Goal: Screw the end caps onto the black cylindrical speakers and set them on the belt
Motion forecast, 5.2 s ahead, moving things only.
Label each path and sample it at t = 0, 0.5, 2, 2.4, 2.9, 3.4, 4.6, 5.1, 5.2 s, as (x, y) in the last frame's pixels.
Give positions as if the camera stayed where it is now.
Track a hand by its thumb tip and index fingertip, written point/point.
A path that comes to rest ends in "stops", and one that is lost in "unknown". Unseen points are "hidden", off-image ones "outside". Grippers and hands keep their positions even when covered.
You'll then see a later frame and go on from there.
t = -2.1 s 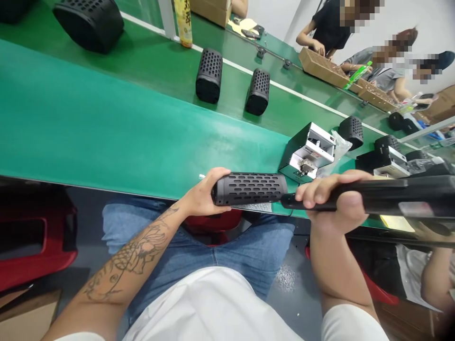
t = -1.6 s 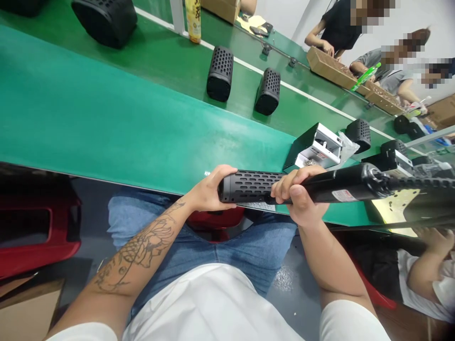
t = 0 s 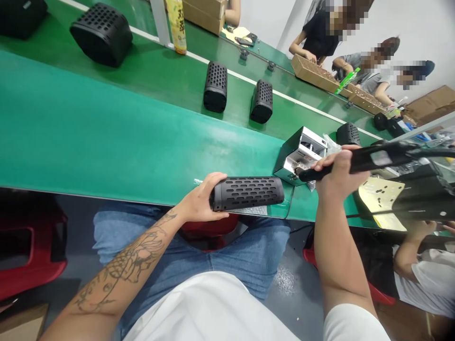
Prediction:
black electric screwdriver: (355, 161) (282, 192) (346, 153) (385, 188) (338, 186) (328, 190) (369, 180) (307, 184) (304, 185)
black perforated cylindrical speaker: (247, 192) (245, 192) (242, 191) (239, 184) (240, 185) (239, 185) (243, 189) stops
left hand: (226, 215)/(227, 176) (229, 214)/(230, 179) (250, 223)/(269, 221) (245, 202)/(255, 170) (245, 202)/(256, 172) (246, 201)/(256, 172) (222, 209)/(218, 168) stops
right hand: (344, 145)/(341, 150) (245, 216)/(246, 186) (334, 141)/(329, 150) (366, 179)/(352, 173) (310, 181)/(309, 180) (295, 193)/(298, 191) (341, 170)/(335, 165) (266, 184)/(275, 186) (262, 188)/(273, 191)

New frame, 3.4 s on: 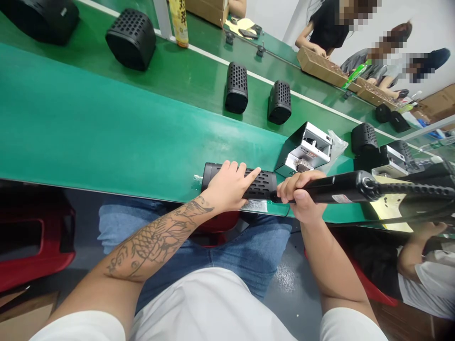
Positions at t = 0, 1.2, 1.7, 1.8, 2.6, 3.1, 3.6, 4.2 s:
black electric screwdriver: (331, 189) (375, 178) (307, 182) (304, 182) (366, 146) (361, 156) (363, 157) (272, 186)
black perforated cylindrical speaker: (240, 182) (242, 187) (239, 187) (240, 187) (243, 187) (249, 187) (246, 189) (238, 189)
left hand: (246, 199)/(257, 169) (222, 206)/(218, 164) (225, 205)/(221, 163) (225, 205)/(221, 164) (225, 208)/(220, 169) (229, 208)/(226, 167) (231, 207)/(227, 168) (233, 208)/(230, 168)
right hand: (295, 191)/(298, 189) (345, 166)/(339, 162) (264, 181)/(274, 183) (260, 185)/(272, 188) (345, 129)/(342, 142) (341, 140)/(339, 146) (348, 139)/(347, 149) (222, 188)/(242, 180)

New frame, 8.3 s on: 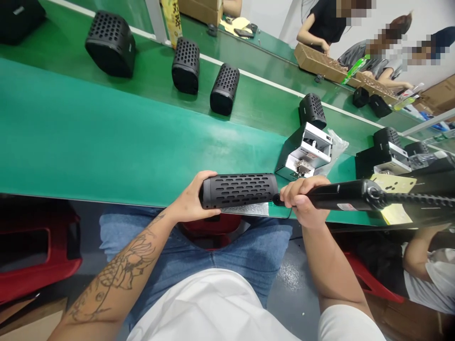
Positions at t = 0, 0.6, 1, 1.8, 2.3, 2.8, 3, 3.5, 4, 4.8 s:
black electric screwdriver: (334, 196) (349, 152) (376, 169) (315, 195) (312, 197) (353, 154) (363, 164) (288, 205) (271, 195) (366, 160)
left hand: (219, 210)/(216, 174) (224, 210)/(221, 179) (225, 210)/(221, 178) (229, 212)/(225, 177) (226, 210)/(222, 176) (225, 208)/(220, 176) (227, 209)/(221, 175) (230, 211)/(226, 175) (231, 210)/(227, 176) (241, 248)/(222, 225)
right hand: (292, 197)/(301, 195) (339, 139)/(339, 149) (353, 159)/(348, 158) (269, 195)/(283, 197) (267, 206)/(275, 199) (332, 140)/(335, 150) (344, 150)/(341, 155) (244, 227)/(250, 197) (215, 219)/(238, 195) (344, 144)/(340, 147)

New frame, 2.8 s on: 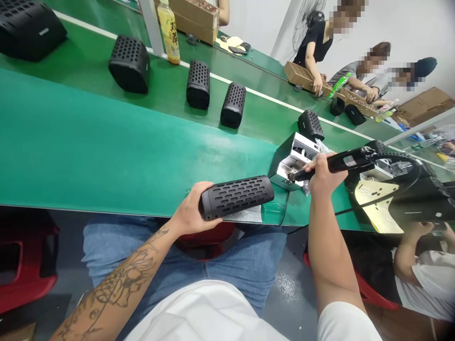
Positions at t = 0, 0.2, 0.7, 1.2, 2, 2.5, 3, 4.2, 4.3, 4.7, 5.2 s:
black electric screwdriver: (337, 162) (345, 172) (273, 211) (259, 201) (347, 169) (339, 164) (330, 198) (348, 159) (338, 159) (361, 179) (298, 197)
black perforated cylindrical speaker: (237, 197) (239, 197) (239, 197) (237, 199) (226, 204) (233, 196) (232, 191) (236, 194) stops
left hand: (218, 216)/(213, 184) (220, 217)/(214, 183) (223, 219)/(219, 183) (224, 218)/(220, 184) (234, 257)/(214, 234) (233, 209)/(248, 185) (236, 207)/(244, 175) (245, 212)/(245, 178) (244, 213)/(245, 179) (214, 221)/(209, 175) (217, 217)/(214, 178)
right hand: (318, 150)/(321, 158) (327, 159)/(326, 163) (231, 233)/(239, 204) (205, 227)/(229, 203) (326, 154)/(324, 156) (327, 153)/(323, 159) (298, 196)/(299, 191) (332, 146)/(329, 155) (323, 145)/(322, 154) (335, 169)/(332, 169) (257, 200)/(269, 193)

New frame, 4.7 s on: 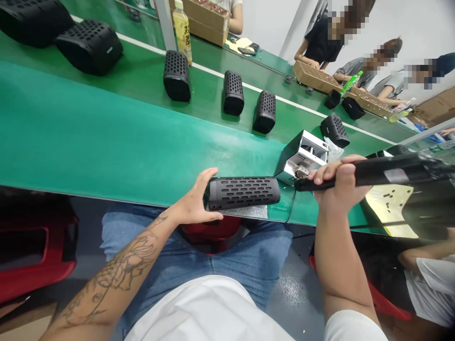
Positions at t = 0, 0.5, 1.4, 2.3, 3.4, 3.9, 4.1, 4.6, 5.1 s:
black electric screwdriver: (370, 172) (304, 188) (342, 170) (307, 207) (258, 202) (303, 202) (371, 183) (343, 186) (363, 193)
black perforated cylindrical speaker: (243, 192) (239, 193) (243, 192) (241, 195) (235, 192) (240, 191) (237, 136) (240, 83) (246, 98)
black perforated cylindrical speaker: (233, 93) (233, 93) (233, 93) (233, 93) (233, 93) (233, 93) (233, 93) (233, 93) (272, 86)
left hand: (220, 215)/(217, 170) (223, 211)/(221, 173) (221, 211)/(219, 177) (229, 213)/(225, 178) (233, 215)/(228, 183) (223, 216)/(223, 179) (227, 168)/(209, 140) (242, 112)/(223, 98) (267, 110)/(246, 104)
right hand: (343, 162)/(340, 164) (264, 189)/(276, 185) (305, 166)/(303, 167) (284, 236)/(269, 197) (215, 219)/(230, 209) (261, 245)/(253, 206) (418, 212)/(360, 181) (343, 192)/(319, 188) (358, 189)/(340, 188)

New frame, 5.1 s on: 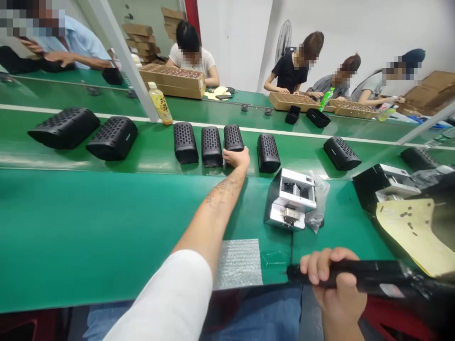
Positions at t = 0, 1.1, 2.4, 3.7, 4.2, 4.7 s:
black electric screwdriver: (359, 278) outside (342, 226) outside (261, 333) (327, 215)
black perforated cylindrical speaker: (233, 143) (222, 267) (224, 267) (225, 274) (225, 270) (225, 267)
left hand: (245, 149)/(225, 148) (200, 294)/(198, 240) (204, 294)/(201, 242) (209, 301)/(207, 245) (207, 294)/(204, 244) (208, 289)/(200, 244)
right hand: (350, 275)/(330, 260) outside/(320, 327) (318, 217)/(322, 213) outside/(230, 324) outside/(231, 321) (302, 202)/(310, 204)

